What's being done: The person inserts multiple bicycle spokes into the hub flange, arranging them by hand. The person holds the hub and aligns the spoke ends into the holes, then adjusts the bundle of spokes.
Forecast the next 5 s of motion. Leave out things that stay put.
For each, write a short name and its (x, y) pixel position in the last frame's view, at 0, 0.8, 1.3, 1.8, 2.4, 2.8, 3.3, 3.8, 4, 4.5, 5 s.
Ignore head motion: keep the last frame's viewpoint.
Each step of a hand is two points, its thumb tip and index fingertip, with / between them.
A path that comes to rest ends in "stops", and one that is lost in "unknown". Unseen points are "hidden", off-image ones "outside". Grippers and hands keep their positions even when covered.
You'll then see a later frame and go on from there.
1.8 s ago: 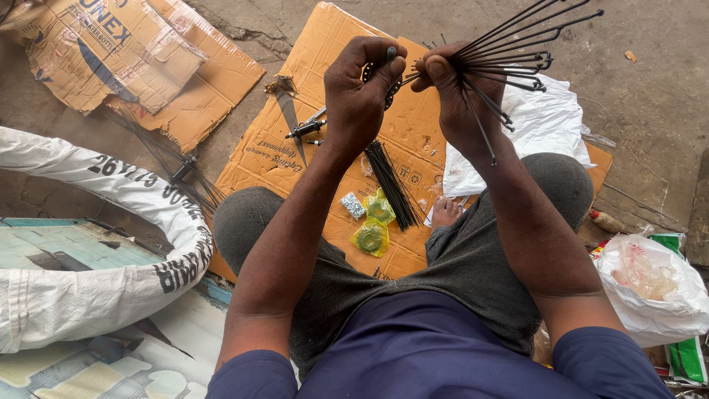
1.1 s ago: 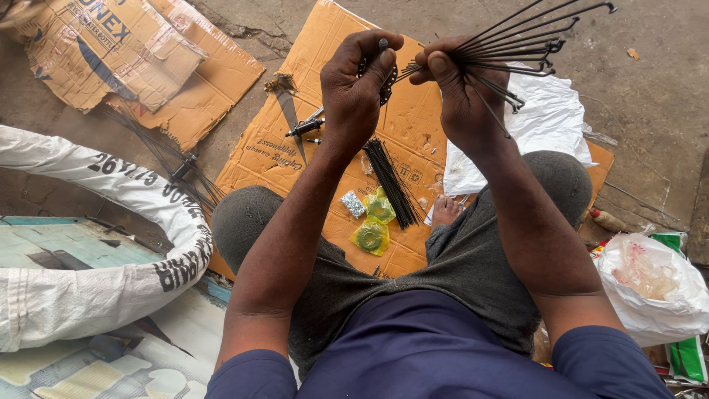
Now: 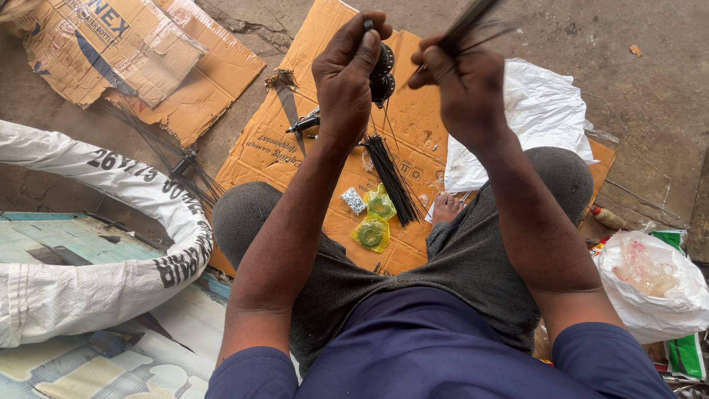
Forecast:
black bicycle wheel hub: (380, 71) (388, 74) (388, 72) (390, 75) (388, 76) stops
bundle of black spokes: (459, 33) (474, 45) (425, 56) (467, 50) (484, 39) (482, 45) (479, 46) (443, 39) (481, 36) (483, 38) (468, 55)
left hand: (370, 39)/(376, 17) (392, 48)/(395, 31) (401, 51)/(398, 36) (405, 54)/(401, 43) (400, 53)/(394, 45) (404, 56)/(404, 47) (402, 55)/(404, 43) (392, 47)/(400, 30) (389, 47)/(398, 30) (392, 52)/(402, 37) (389, 52)/(398, 37)
right hand: (432, 51)/(422, 49) (436, 57)/(426, 52) (412, 81)/(417, 87) (427, 59)/(418, 58) (450, 45)/(439, 41) (443, 54)/(429, 49) (436, 58)/(425, 53) (426, 60)/(420, 57) (448, 51)/(441, 45) (449, 48)/(442, 43) (428, 70)/(423, 63)

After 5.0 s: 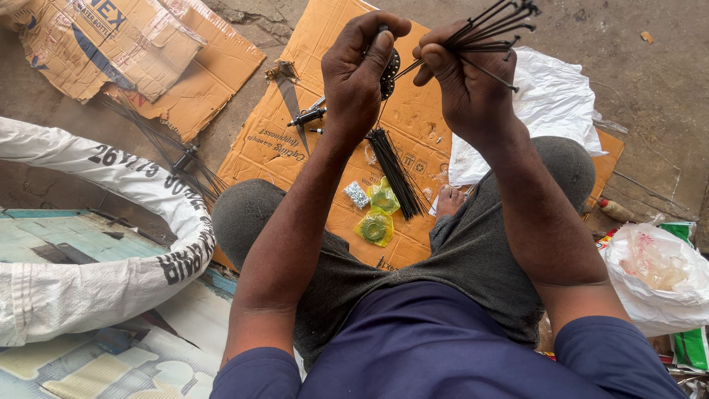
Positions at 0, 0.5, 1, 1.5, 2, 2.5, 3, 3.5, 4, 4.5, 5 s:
black bicycle wheel hub: (388, 69) (390, 71) (402, 83) (406, 83) (406, 85) (402, 78) (401, 79) (408, 85) (406, 85) (406, 85) (413, 96)
bundle of black spokes: (468, 40) (439, 58) (533, 32) (542, 29) (535, 28) (534, 28) (532, 26) (442, 38) (518, 27) (511, 25) (438, 43)
left hand: (385, 38)/(394, 22) (401, 43)/(399, 32) (429, 75)/(422, 70) (432, 80)/(426, 74) (432, 79)/(427, 73) (427, 68)/(422, 62) (426, 69)/(420, 61) (432, 73)/(428, 63) (430, 71)/(426, 61) (430, 73)/(425, 66) (435, 78)/(438, 67)
right hand: (426, 56)/(421, 49) (425, 54)/(431, 66) (583, 5)/(557, 7) outside/(567, 4) outside/(559, 3) (583, 1)/outside outside/(557, 5) (440, 58)/(447, 65) outside/(512, 17) (535, 6)/(509, 10) (434, 73)/(449, 72)

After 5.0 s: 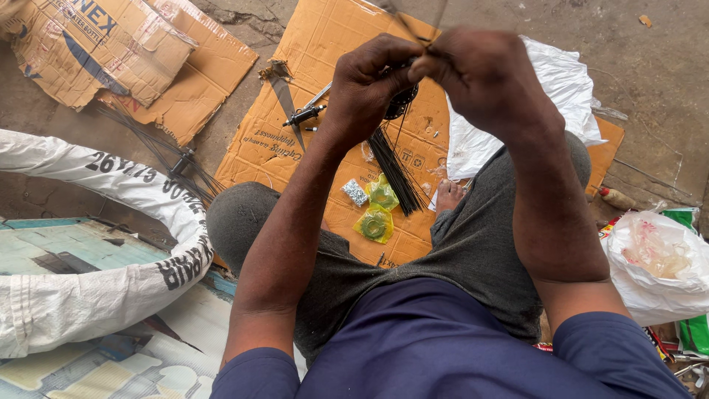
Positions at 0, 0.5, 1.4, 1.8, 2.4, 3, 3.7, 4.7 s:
black bicycle wheel hub: (401, 91) (400, 88) (395, 76) (395, 72) (391, 72) (388, 73) (389, 73) (393, 77)
bundle of black spokes: (423, 35) (512, 18) (524, 21) (447, 19) (500, 20) (497, 15) (502, 12) (487, 13)
left hand: (422, 71)/(424, 60) (421, 69)/(421, 59) (404, 51)/(409, 36) (399, 47)/(409, 33) (400, 50)/(405, 35) (402, 49)/(404, 35) (406, 52)/(408, 38) (408, 57)/(411, 44)
right hand: (420, 66)/(436, 65) (527, 9)/(496, 16) (497, 17)/(479, 25) (428, 29)/(426, 44) (466, 16)/(454, 18) (473, 8)/(458, 20) (481, 6)/(462, 8) outside/(463, 13)

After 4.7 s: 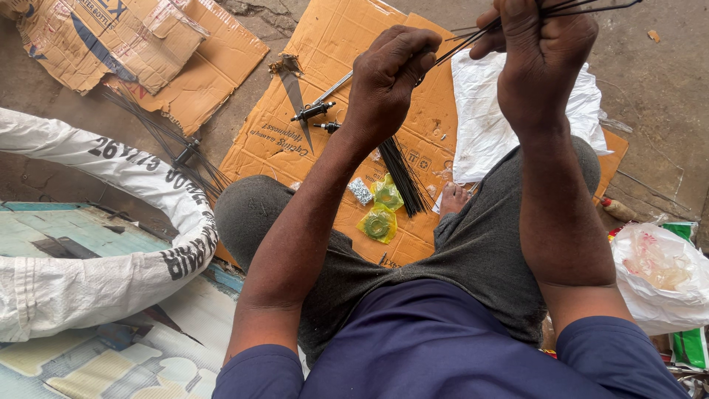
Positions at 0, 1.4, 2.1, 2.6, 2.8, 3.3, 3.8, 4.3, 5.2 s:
bundle of black spokes: (521, 18) (529, 26) (464, 24) (515, 28) (511, 30) (480, 48) (512, 24) (490, 30) (450, 43)
left hand: (433, 57)/(437, 43) (428, 55)/(434, 43) (423, 46)/(434, 36) (427, 48)/(436, 38) (427, 49)/(438, 37) (414, 41)/(425, 26) (418, 46)/(425, 32) (424, 50)/(429, 38) (426, 55)/(437, 44)
right hand: (515, 3)/(495, 15) (503, 23)/(491, 37) (447, 56)/(452, 72) (516, 9)/(491, 22) (495, 11)/(478, 28) (498, 14)/(485, 29) (532, 8)/(508, 12) outside/(511, 4) (451, 21)/(466, 40)

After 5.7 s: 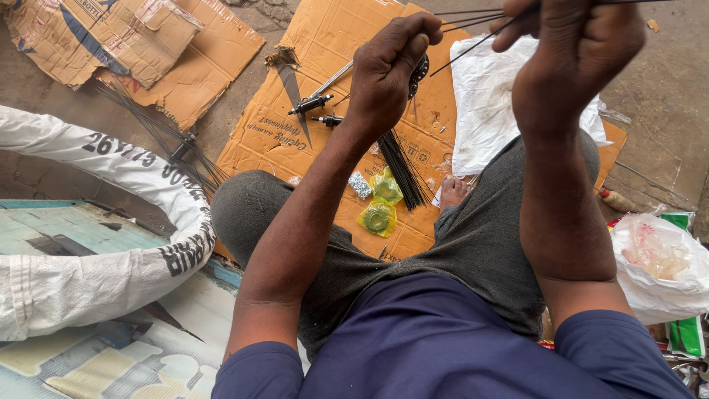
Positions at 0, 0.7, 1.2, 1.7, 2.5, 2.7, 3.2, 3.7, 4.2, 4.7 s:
bundle of black spokes: (507, 17) (452, 9) (489, 20) (512, 26) (507, 28) (507, 26) (471, 16) (497, 27) (512, 30) (489, 28)
left hand: (425, 42)/(435, 25) (426, 37)/(436, 20) (415, 35)/(423, 17) (424, 39)/(433, 23) (431, 43)/(436, 29) (431, 47)/(439, 32) (425, 40)/(437, 23) (429, 45)/(437, 28) (433, 49)/(440, 34) (435, 51)/(442, 36)
right hand: outside (473, 24)/(461, 17) outside/(504, 9) (579, 6)/(543, 10) outside/(533, 2) outside/(544, 11) (456, 31)/(462, 49) outside/(522, 10) outside/(558, 20) outside

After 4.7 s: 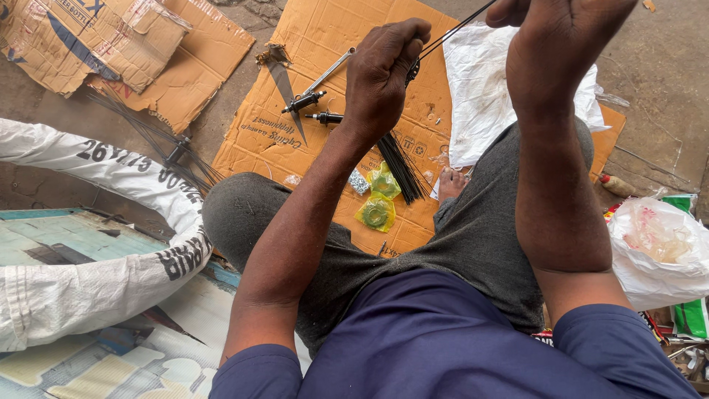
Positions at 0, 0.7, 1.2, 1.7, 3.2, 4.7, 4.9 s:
black bicycle wheel hub: (411, 69) (408, 66) (410, 67) (397, 56) (381, 73) (362, 74) (378, 54)
left hand: (419, 44)/(425, 29) (414, 40)/(420, 24) (412, 40)/(423, 25) (400, 22)/(409, 17) (377, 22)/(390, 5) (353, 8)/outside (366, 29)/outside
right hand: outside outside outside/(464, 15) unknown

